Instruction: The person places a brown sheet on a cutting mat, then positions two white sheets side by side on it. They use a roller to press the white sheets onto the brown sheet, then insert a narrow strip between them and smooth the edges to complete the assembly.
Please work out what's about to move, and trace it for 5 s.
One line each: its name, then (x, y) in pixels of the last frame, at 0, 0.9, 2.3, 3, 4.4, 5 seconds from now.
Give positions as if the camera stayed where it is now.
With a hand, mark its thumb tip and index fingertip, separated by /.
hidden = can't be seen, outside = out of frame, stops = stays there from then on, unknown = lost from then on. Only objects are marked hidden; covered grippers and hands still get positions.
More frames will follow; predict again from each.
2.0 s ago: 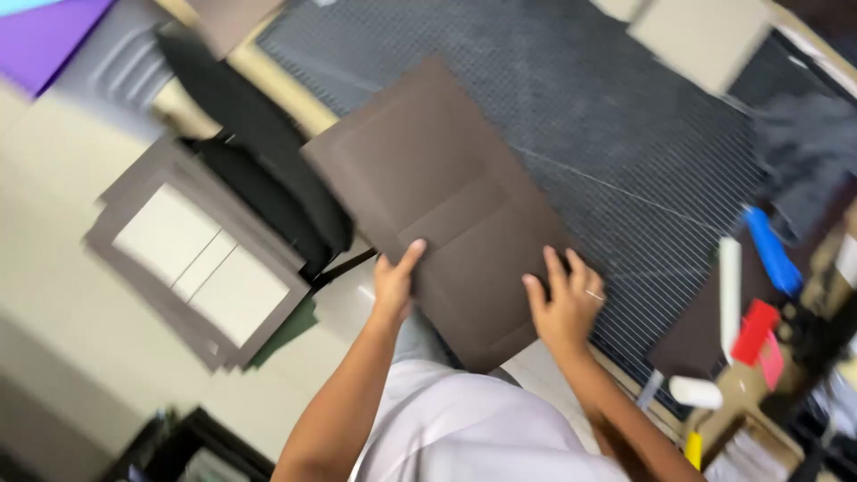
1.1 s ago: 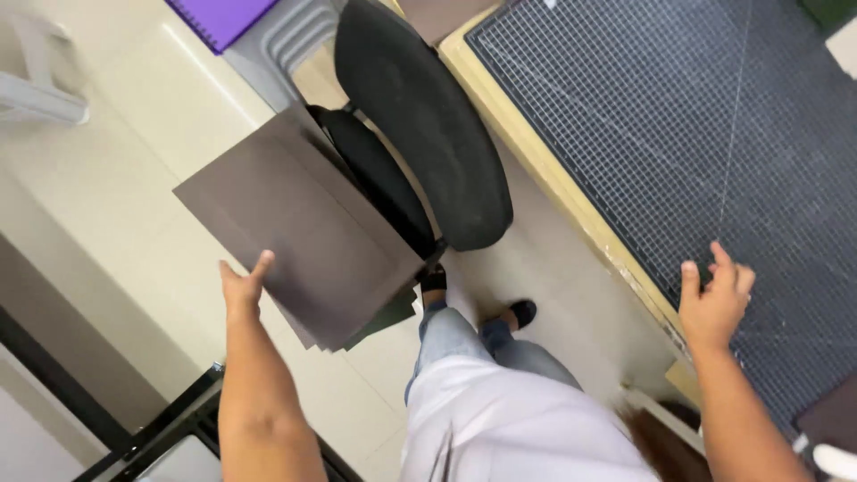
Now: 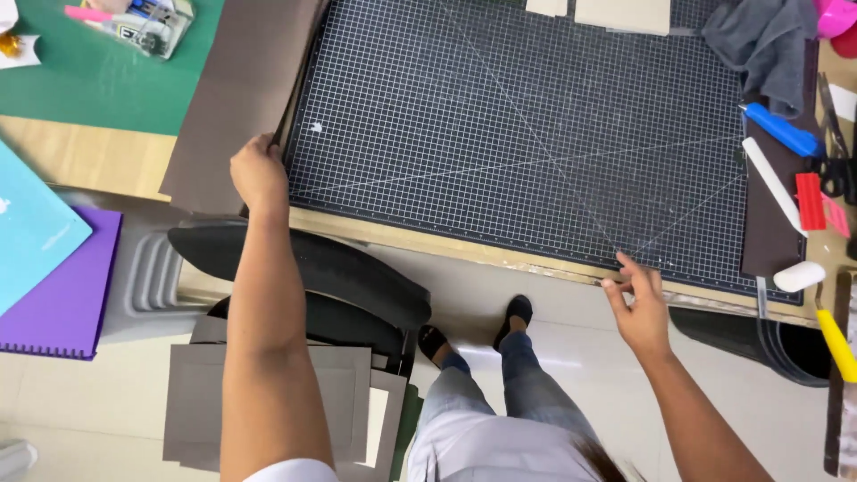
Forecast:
brown paper sheet: (248, 94) (250, 84) (582, 136) (659, 113) (579, 140) (579, 140)
white square board: (623, 13) (623, 13) (623, 13) (623, 13) (623, 13) outside
left hand: (273, 147)/(271, 137) (272, 150)/(257, 166) (473, 199)/(492, 177) (543, 27)/(545, 9) (569, 36)/(580, 5) outside
right hand: (606, 283)/(620, 255) (594, 254)/(596, 235) (708, 177)/(724, 148) outside (657, 48)/(672, 39) (674, 9)/(674, 11)

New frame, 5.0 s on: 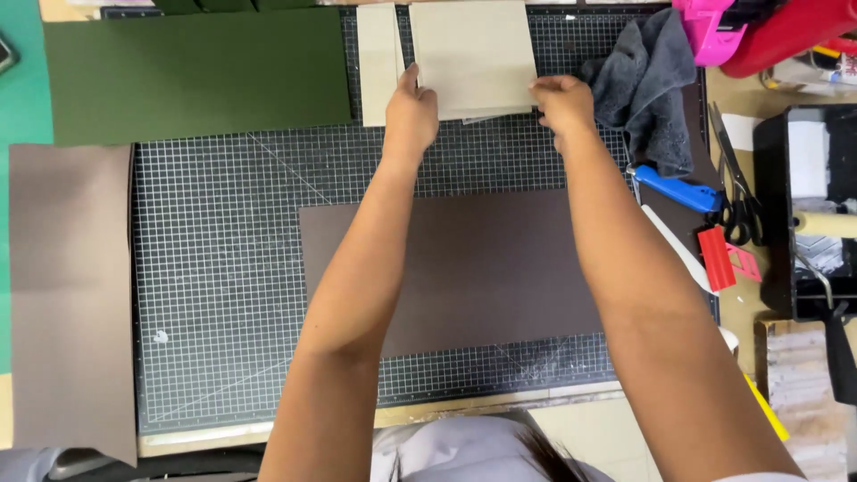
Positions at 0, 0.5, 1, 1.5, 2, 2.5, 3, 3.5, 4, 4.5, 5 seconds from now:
white square board: (473, 56) (471, 51) (475, 52) (448, 160) (375, 273) (385, 280) (385, 280) (385, 280) (385, 280) (380, 282) (395, 271)
white square board: hidden hidden hidden (516, 133) (545, 241) (547, 258) (547, 255) (543, 255) stops
narrow white board strip: (378, 62) (378, 62) (378, 62) (378, 62) (378, 62) (380, 57) (387, 81) (460, 247) (470, 259) (468, 268) (468, 268)
left hand: (420, 97)/(411, 68) (423, 92)/(407, 68) (433, 91)/(409, 62) (408, 220)/(398, 201) (334, 330)/(324, 307) (405, 124)/(375, 93) (411, 153)/(369, 113) (482, 316)/(448, 280) (494, 330)/(457, 293) (468, 315)/(438, 284) (404, 301)/(356, 268)
right hand: (533, 86)/(534, 83) (523, 91)/(523, 81) (528, 89)/(538, 78) (548, 158)/(552, 152) (601, 273)/(604, 251) (592, 289)/(601, 268) (588, 287)/(600, 265) (586, 287)/(600, 267) stops

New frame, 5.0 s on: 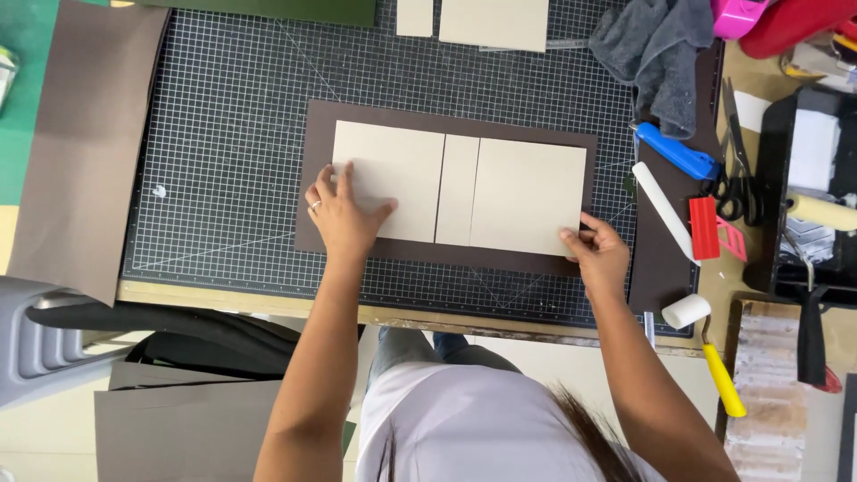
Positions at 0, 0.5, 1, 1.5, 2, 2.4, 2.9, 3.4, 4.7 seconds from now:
cream roller with black handle: (807, 262) (807, 262) (807, 262) (813, 269) outside (821, 208) (838, 241) (850, 270) outside
left hand: (389, 211)/(349, 167) (394, 210)/(356, 169) (380, 213)/(354, 174) (656, 262)/(674, 249) (766, 297)/(776, 295) (773, 295)/(769, 294) (771, 293)/(771, 297) (762, 295)/(766, 296) (763, 292)/(766, 295)
right hand: (562, 233)/(580, 215) (562, 232)/(580, 214) (558, 231)/(580, 213) (779, 315)/(842, 295) outside (819, 256)/(826, 225) outside outside outside

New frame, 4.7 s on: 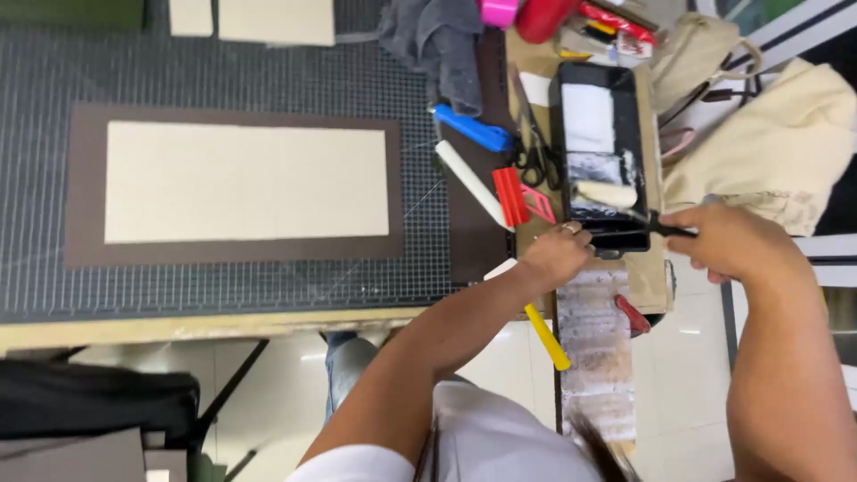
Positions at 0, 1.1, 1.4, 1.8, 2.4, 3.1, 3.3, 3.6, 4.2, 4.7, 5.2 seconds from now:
cream roller with black handle: (627, 214) (415, 177) (368, 174) (364, 170) (419, 169) (321, 166) (221, 168) (314, 175) (207, 178) (156, 175) (106, 173)
left hand: (577, 253)/(581, 256) (272, 236)/(199, 222) (268, 236)/(202, 222) (271, 236)/(204, 223) (274, 236)/(208, 222) (277, 239)/(210, 222) (276, 240)/(209, 222) stops
right hand: (669, 243)/(661, 226) (494, 168)/(463, 156) (442, 162)/(415, 154) (436, 163)/(411, 151) (493, 161)/(469, 148) (390, 155)/(374, 151) (298, 156)/(278, 150) (388, 164)/(372, 156) (284, 163)/(269, 153) (232, 155)/(222, 146) (188, 158)/(178, 147)

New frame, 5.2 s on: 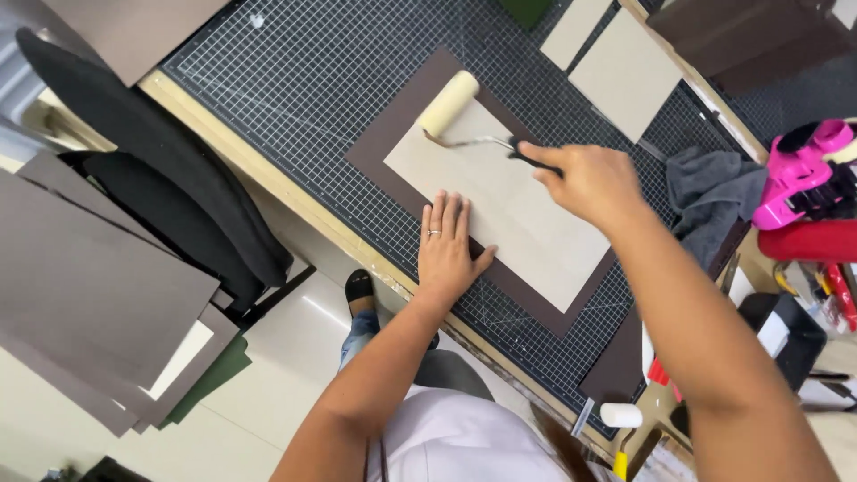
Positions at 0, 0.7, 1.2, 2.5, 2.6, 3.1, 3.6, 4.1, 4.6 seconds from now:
cream roller with black handle: (482, 139) (529, 187) (578, 231) (608, 321) (584, 298) (609, 326) (569, 284) (528, 244) (513, 232)
left hand: (495, 250)/(467, 202) (497, 247)/(467, 202) (498, 248)/(469, 202) (496, 247)/(468, 205) (491, 249)/(465, 203) (496, 248)/(468, 206) (495, 241)/(466, 201) (379, 166)/(390, 138) (375, 172)/(387, 123)
right hand: (539, 171)/(528, 152) (588, 224)/(571, 197) (638, 270)/(622, 243) (673, 366)/(654, 336) (639, 341)/(623, 321) (680, 380)/(654, 345) (628, 327)/(608, 297) (587, 284)/(567, 256) (574, 274)/(552, 245)

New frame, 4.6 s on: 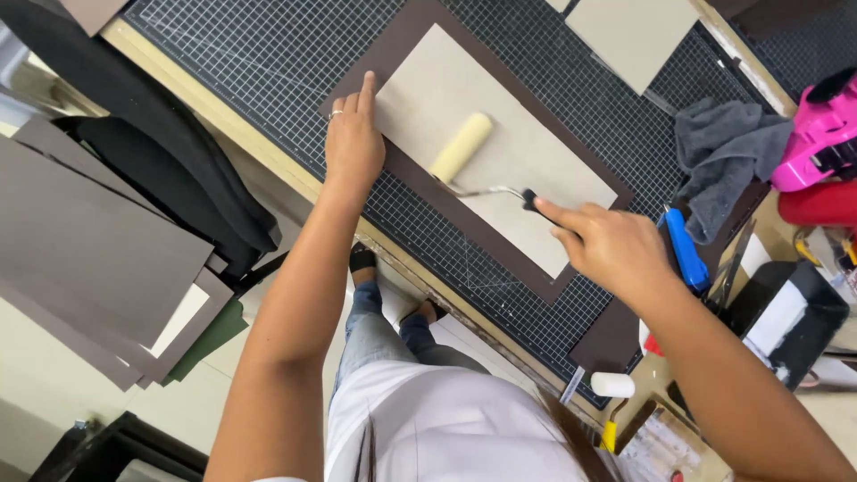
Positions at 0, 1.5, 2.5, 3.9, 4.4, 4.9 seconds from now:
cream roller with black handle: (497, 189) (432, 144) (532, 140) (800, 324) (763, 313) (709, 285)
white bone folder: (701, 308) (701, 308) (701, 308) (756, 278) (750, 282) (592, 221)
left hand: (355, 128)/(365, 74) (337, 118)/(321, 61) (397, 151)/(404, 99) (661, 226)/(647, 222) (649, 237)/(638, 234) (534, 155)/(512, 161)
right hand: (562, 233)/(539, 202) (494, 184)/(479, 153) (565, 222)/(570, 189) (762, 407)/(802, 383) (737, 402)/(771, 376) (717, 375)/(742, 346)

